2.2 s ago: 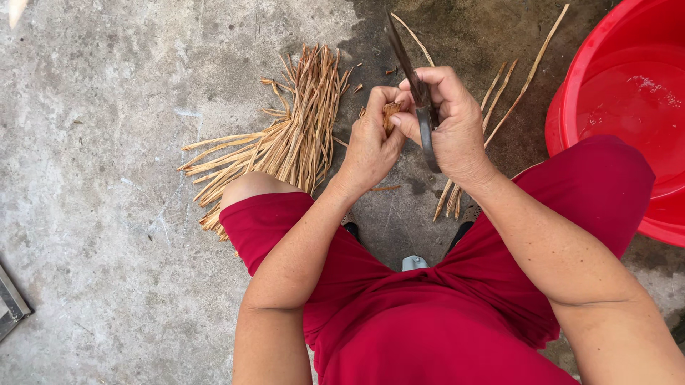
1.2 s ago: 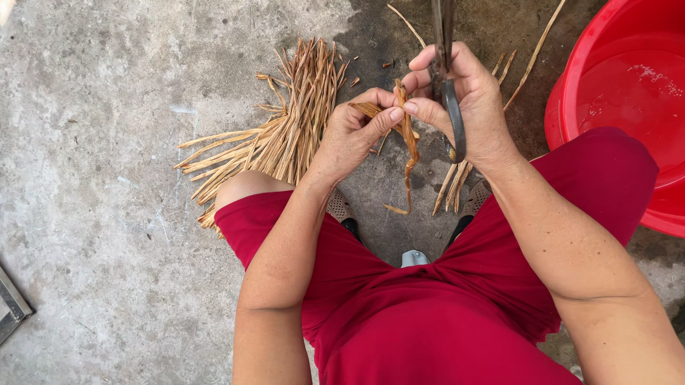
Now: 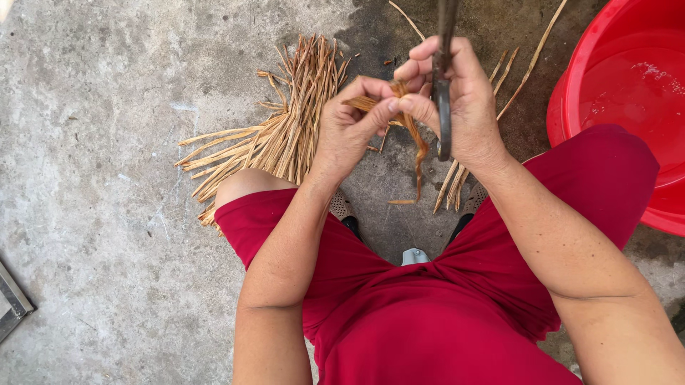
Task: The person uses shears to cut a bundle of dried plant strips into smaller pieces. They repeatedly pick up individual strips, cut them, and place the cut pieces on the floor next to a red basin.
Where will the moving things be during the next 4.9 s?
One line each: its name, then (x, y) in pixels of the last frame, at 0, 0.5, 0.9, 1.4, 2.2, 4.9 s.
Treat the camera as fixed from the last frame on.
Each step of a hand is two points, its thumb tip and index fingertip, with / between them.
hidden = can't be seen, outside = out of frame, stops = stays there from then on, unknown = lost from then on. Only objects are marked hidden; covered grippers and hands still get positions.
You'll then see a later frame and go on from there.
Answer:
large metal shears with dark handles: (442, 75) (405, 101) (402, 103) (398, 106) (421, 75) hidden
pair of dried plant strips: (405, 118) (385, 104) (382, 104) (378, 109) (396, 115) (482, 133)
left hand: (393, 103)/(393, 97) (363, 86)/(360, 76) (359, 81)/(360, 81) (356, 81)/(355, 80) (380, 96)/(382, 75) (495, 119)/(490, 95)
right hand: (397, 104)/(419, 61) (383, 146)/(399, 83) (378, 143)/(394, 92) (380, 142)/(391, 100) (396, 103)/(406, 68) unknown

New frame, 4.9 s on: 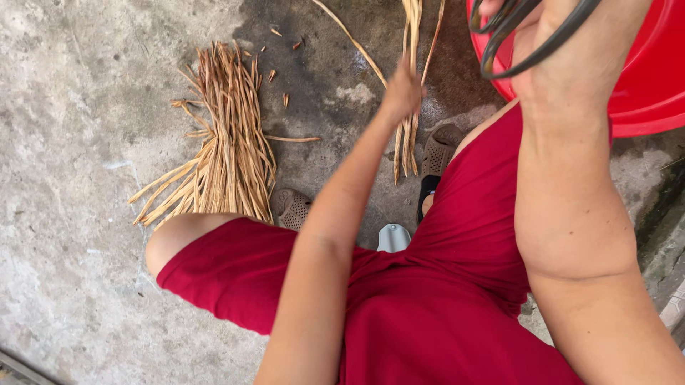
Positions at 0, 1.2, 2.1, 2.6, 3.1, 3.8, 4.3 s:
large metal shears with dark handles: hidden (438, 25) (433, 7) outside outside (286, 65) (336, 48)
pair of dried plant strips: hidden hidden (263, 128) (271, 121) (261, 50) (262, 99) (200, 110)
left hand: (419, 69)/(408, 43) (268, 132)/(253, 132) (262, 133)/(258, 122) (280, 122)/(271, 122) (263, 40)/(281, 39) (257, 102)/(270, 65) (197, 112)/(214, 93)

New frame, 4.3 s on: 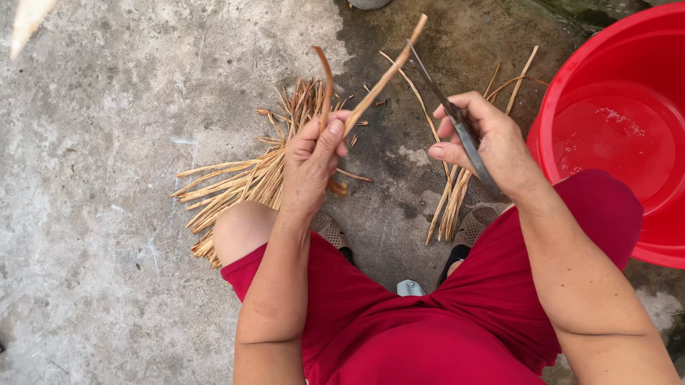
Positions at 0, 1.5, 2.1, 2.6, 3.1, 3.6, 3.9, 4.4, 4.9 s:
large metal shears with dark handles: (455, 118) (425, 145) (397, 171) (472, 103) (381, 233) (395, 227) (473, 115) (476, 127) (475, 125)
pair of dried plant strips: (337, 123) (361, 137) (381, 124) (452, 104) (288, 126) (294, 154) (369, 177) (407, 184) (402, 186)
left hand: (337, 124)/(351, 116) (368, 140)/(373, 124) (382, 135)/(396, 131) (377, 126)/(411, 151) (264, 98)/(284, 86) (258, 101)/(262, 78) (364, 137)/(380, 122) (408, 156)/(415, 146) (411, 164)/(414, 154)
right hand: (428, 152)/(438, 115) (411, 175)/(424, 151) (370, 178)/(375, 145) (422, 133)/(432, 107) (384, 252)/(372, 233) (425, 236)/(396, 220) (434, 152)/(457, 121) (430, 148)/(463, 122) (428, 145)/(450, 118)

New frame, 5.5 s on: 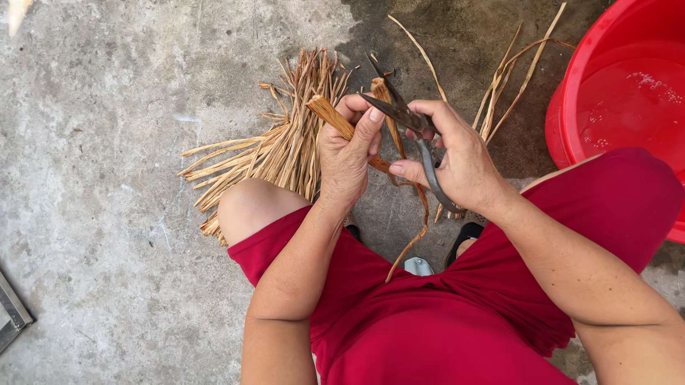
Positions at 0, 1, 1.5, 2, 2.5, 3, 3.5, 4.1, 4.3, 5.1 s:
large metal shears with dark handles: (414, 124) (450, 111) (481, 93) (413, 123) (409, 125) (409, 131) (412, 126) (431, 104) (448, 103) (472, 94)
pair of dried plant strips: (385, 152) (378, 158) (399, 155) (381, 154) (381, 152) (378, 150) (381, 152) (384, 144) (387, 134) (397, 158)
left hand: (376, 111)/(378, 109) (399, 132)/(387, 116) (411, 139)/(410, 124) (382, 118)/(376, 114) (379, 116)/(372, 116) (375, 113)/(373, 113) (383, 119)/(379, 119) (394, 117)/(395, 101) (407, 122)/(403, 108) (379, 117)/(390, 111)
right hand: (391, 173)/(410, 108) (411, 143)/(426, 104) (429, 120)/(448, 89) (388, 170)/(410, 110) (383, 167)/(404, 117) (382, 164)/(395, 124) (384, 159)/(404, 126) (402, 129)/(417, 102) (404, 124)/(429, 94) (426, 115)/(438, 83)

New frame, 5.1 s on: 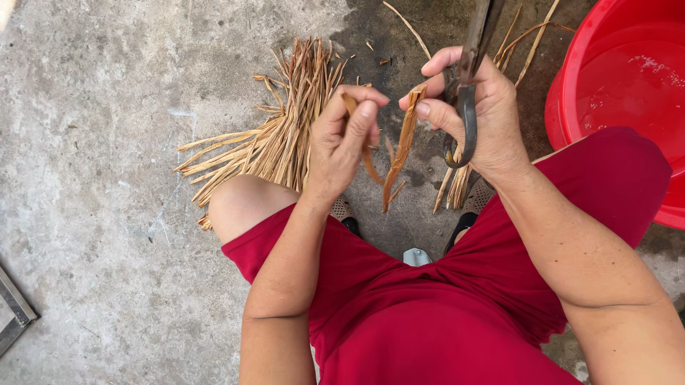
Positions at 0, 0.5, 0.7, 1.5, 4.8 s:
large metal shears with dark handles: (467, 80) (453, 85) (421, 97) (392, 118) (598, 122)
pair of dried plant strips: (391, 148) (394, 136) (372, 130) (366, 132) (475, 111)
left hand: (372, 106)/(383, 100) (384, 115)/(381, 108) (358, 102)/(354, 96) (343, 93)/(340, 95) (322, 126)/(309, 117)
right hand: (420, 103)/(432, 69) (404, 112)/(421, 74) (387, 142)/(409, 79) (371, 159)/(390, 112) (606, 90)/(587, 98)

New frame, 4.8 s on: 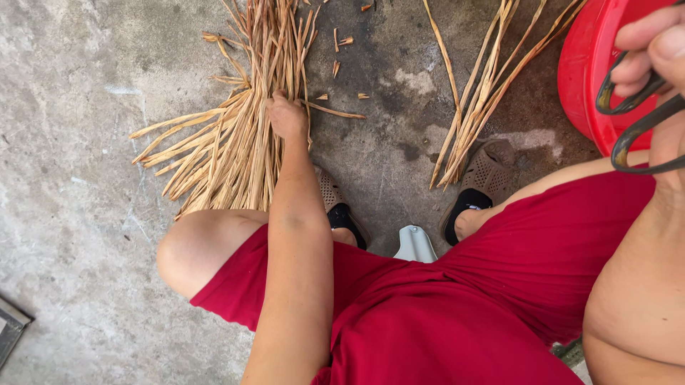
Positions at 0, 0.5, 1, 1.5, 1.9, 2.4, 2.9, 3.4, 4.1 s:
large metal shears with dark handles: (648, 107) (645, 68) (592, 38) (575, 5) (521, 64) (469, 76) (461, 83) (464, 87) (487, 66)
pair of dried plant strips: hidden (291, 96) (304, 44) (432, 112) (356, 109) (328, 116) (318, 117) stops
left hand: (298, 95)/(280, 85) (294, 91)/(288, 90) (310, 44)/(309, 33) (411, 146)/(430, 131) (356, 130)/(365, 112) (330, 137)/(332, 121) (321, 136)/(324, 121) (324, 140)/(328, 127) (322, 138)/(330, 127)
right hand: (667, 66)/(637, 73) (620, 46)/(635, 18) (528, 42)/(556, 11) (474, 56)/(511, 12) (451, 105)/(481, 52) (431, 129)/(449, 86) (425, 142)/(445, 97) (422, 143)/(452, 87) (433, 113)/(455, 71)

